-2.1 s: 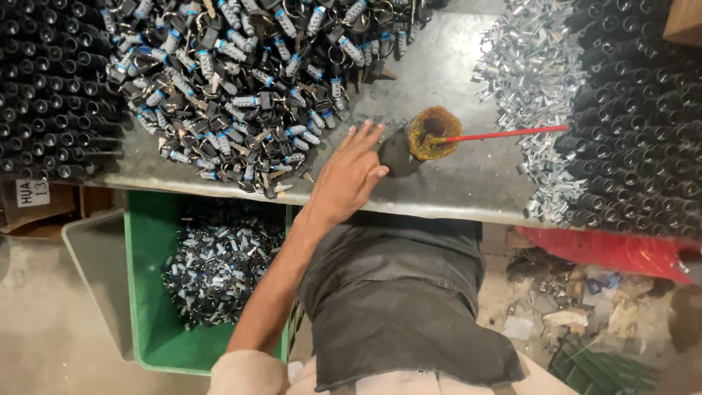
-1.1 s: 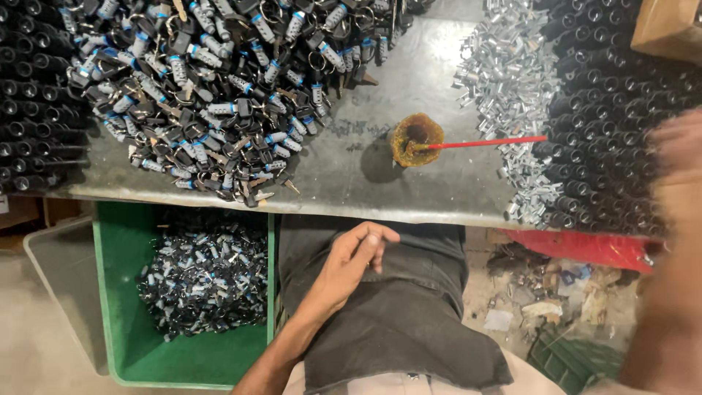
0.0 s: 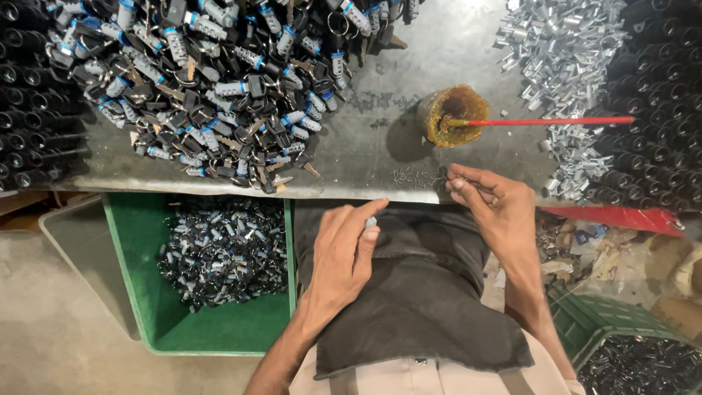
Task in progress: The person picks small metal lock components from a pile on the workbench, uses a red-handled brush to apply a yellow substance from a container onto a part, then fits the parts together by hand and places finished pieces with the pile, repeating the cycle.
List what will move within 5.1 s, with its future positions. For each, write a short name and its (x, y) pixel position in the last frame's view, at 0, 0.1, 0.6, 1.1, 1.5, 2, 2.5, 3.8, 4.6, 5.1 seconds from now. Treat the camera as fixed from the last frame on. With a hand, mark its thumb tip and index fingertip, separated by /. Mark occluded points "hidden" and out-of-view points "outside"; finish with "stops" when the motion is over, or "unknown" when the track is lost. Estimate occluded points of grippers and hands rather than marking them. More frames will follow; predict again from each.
grey lock cylinder with key: (371, 223) (369, 222) (374, 221) (374, 223) (371, 225) (374, 225) (371, 226) (364, 221) (364, 196) (394, 138)
left hand: (376, 227)/(381, 204) (376, 225)/(382, 204) (378, 227)/(382, 203) (384, 227)/(384, 209) (382, 228)/(383, 209) (385, 227)/(385, 208) (381, 228)/(378, 205) (376, 224)/(372, 203) (372, 196)/(374, 181) (397, 145)/(399, 121)
right hand: (458, 182)/(455, 167) (459, 183)/(456, 168) (474, 184)/(471, 167) (470, 178)/(464, 164) (435, 170)/(425, 151) (421, 176)/(413, 156) (410, 185)/(392, 161) (405, 178)/(386, 163) (448, 190)/(454, 173) (486, 141)/(475, 114)

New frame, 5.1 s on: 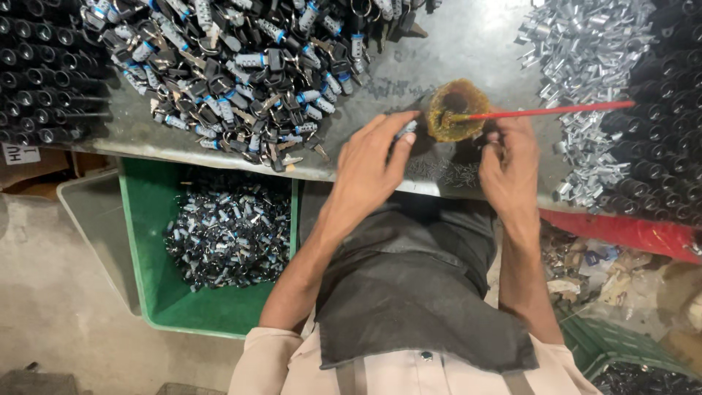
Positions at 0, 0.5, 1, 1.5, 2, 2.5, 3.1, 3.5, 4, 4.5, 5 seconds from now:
red-handled brush: (541, 111) (541, 111) (541, 111) (541, 111) (541, 111) (541, 111) (541, 111) (541, 111) (541, 111) (533, 121) (562, 144)
grey lock cylinder with key: (407, 129) (364, 170) (327, 187) (362, 194) (385, 161) (367, 196) (375, 232) (401, 220) (400, 219) (418, 161) (429, 158)
left hand: (409, 136)/(413, 114) (372, 174)/(374, 156) (335, 183)/(343, 178) (378, 199)/(376, 199) (391, 159)/(382, 154) (368, 203)/(370, 190) (370, 232)/(372, 228) (393, 228)/(403, 219) (391, 222)/(404, 216) (406, 168)/(412, 164) (411, 165)/(423, 162)
right hand: (500, 142)/(491, 114) (404, 168)/(415, 132) (372, 191)/(366, 171) (389, 206)/(397, 195) (413, 183)/(421, 178) (488, 188)/(488, 187) (449, 242)/(453, 238) (408, 233)/(417, 227) (406, 231)/(417, 216) (528, 131)/(536, 121) (567, 151)/(568, 142)

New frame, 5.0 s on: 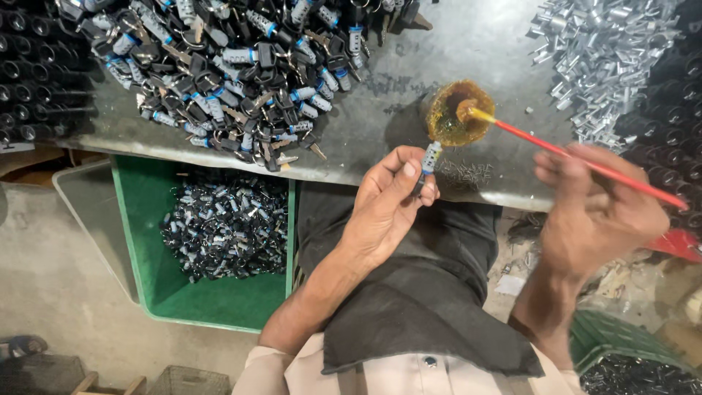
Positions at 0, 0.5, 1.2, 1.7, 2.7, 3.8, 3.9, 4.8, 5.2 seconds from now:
red-handled brush: (575, 157) (542, 151) stops
grey lock cylinder with key: (354, 41) (354, 41) (351, 69) (392, 196) (414, 189) hidden hidden hidden hidden
grey lock cylinder with key: (342, 78) (342, 78) (342, 78) (342, 78) (342, 78) (342, 78) (342, 78) (390, 198) (400, 200)
left hand: (412, 166)/(425, 163) (253, 235)/(245, 221) (350, 80)/(337, 70) (385, 203)/(395, 186) (397, 198)/(403, 186) (302, 253)/(307, 241) (280, 224)/(279, 206) (386, 199)/(401, 184) (391, 207)/(408, 194)
right hand: (577, 157)/(578, 147) (390, 192)/(390, 163) (370, 191)/(371, 183) (409, 207)/(419, 198) (511, 165)/(546, 136) (401, 212)/(397, 186) (389, 200)/(385, 176) (412, 206)/(421, 197) (409, 209)/(416, 199)

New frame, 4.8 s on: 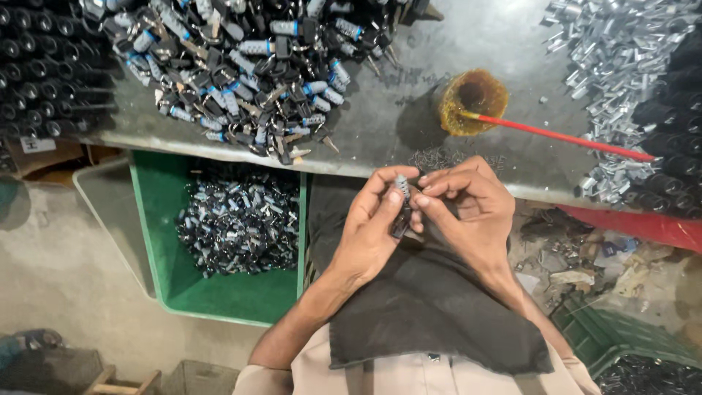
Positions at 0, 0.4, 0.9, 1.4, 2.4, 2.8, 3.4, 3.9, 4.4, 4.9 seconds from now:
red-handled brush: (558, 136) (558, 136) (551, 136) (576, 149) (557, 134) (557, 134) (557, 134) (557, 134) (549, 136) (570, 158)
grey lock cylinder with key: (401, 189) (412, 190) (419, 158) (438, 141) hidden hidden hidden hidden hidden hidden
grey lock cylinder with key: hidden hidden hidden hidden hidden (346, 102) (403, 182) (409, 187) (424, 169) (431, 141)
left hand: (397, 192)/(412, 177) (402, 199)/(419, 186) (411, 173)/(419, 161) (417, 154)/(433, 152) (367, 67)/(367, 54) (348, 104)/(341, 93) (395, 193)/(405, 176) (397, 195)/(411, 188) (402, 176)/(414, 166) (408, 151)/(425, 140)
right hand: (423, 198)/(432, 189) (420, 202)/(427, 191) (534, 138)/(554, 124) (584, 148)/(583, 144) (405, 193)/(400, 165) (412, 191)/(413, 181) (416, 195)/(424, 186) (418, 200)/(425, 192) (532, 138)/(549, 124) (570, 155)/(568, 152)

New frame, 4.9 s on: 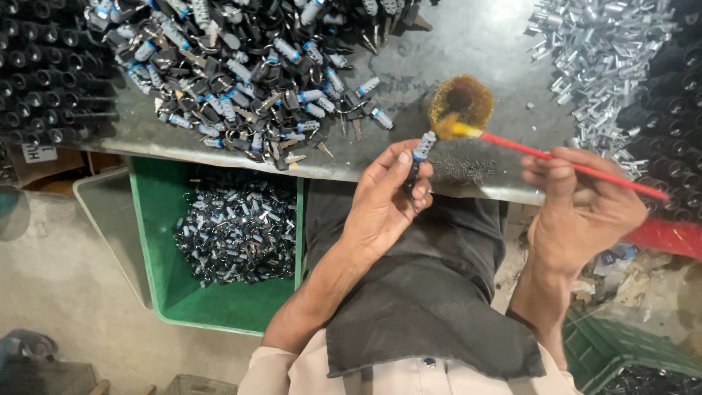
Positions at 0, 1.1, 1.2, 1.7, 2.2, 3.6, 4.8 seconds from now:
red-handled brush: (558, 161) (551, 131) (551, 131) (551, 131) (551, 131) (538, 136) (551, 119)
grey lock cylinder with key: (381, 117) (340, 130) (327, 164) (390, 193) (395, 201) (417, 160) hidden
left hand: (402, 157)/(418, 146) (337, 144)/(345, 133) (332, 171)/(344, 169) (384, 202)/(393, 192) (385, 206)/(397, 199) (401, 168)/(411, 163) (304, 203)/(301, 190)
right hand: (559, 159)/(557, 157) (386, 192)/(387, 176) (389, 197)/(390, 187) (399, 210)/(406, 203) (406, 213)/(411, 206) (531, 140)/(539, 133) (426, 178)/(426, 152)

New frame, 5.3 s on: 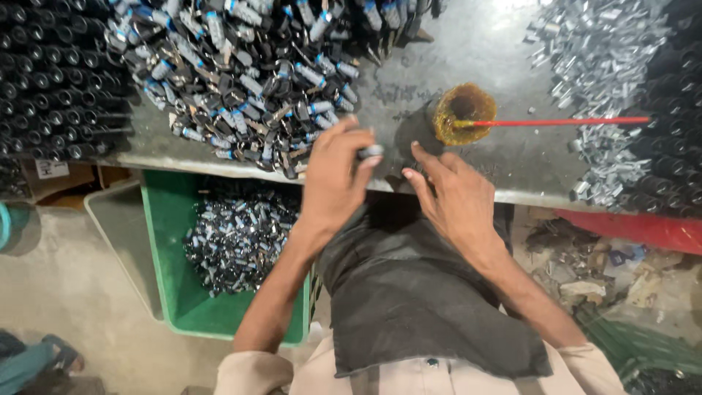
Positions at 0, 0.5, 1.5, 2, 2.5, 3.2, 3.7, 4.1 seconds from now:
red-handled brush: (551, 122) (551, 122) (551, 122) (562, 148) (547, 127) stops
grey lock cylinder with key: (371, 151) (354, 177) (418, 211) (431, 142) (344, 227) hidden hidden hidden
left hand: (373, 160)/(364, 146) (355, 186)/(361, 171) (405, 216)/(418, 204) (414, 151)/(429, 146) (326, 232)/(355, 202) (317, 109)/(317, 102) (412, 197)/(417, 197) (402, 194)/(399, 192)
right hand: (406, 175)/(414, 147) (393, 202)/(394, 169) (446, 204)/(461, 171) (571, 141)/(566, 140) (472, 188)/(474, 163) (391, 196)/(390, 175) (423, 205)/(434, 199) (416, 200)/(420, 190)

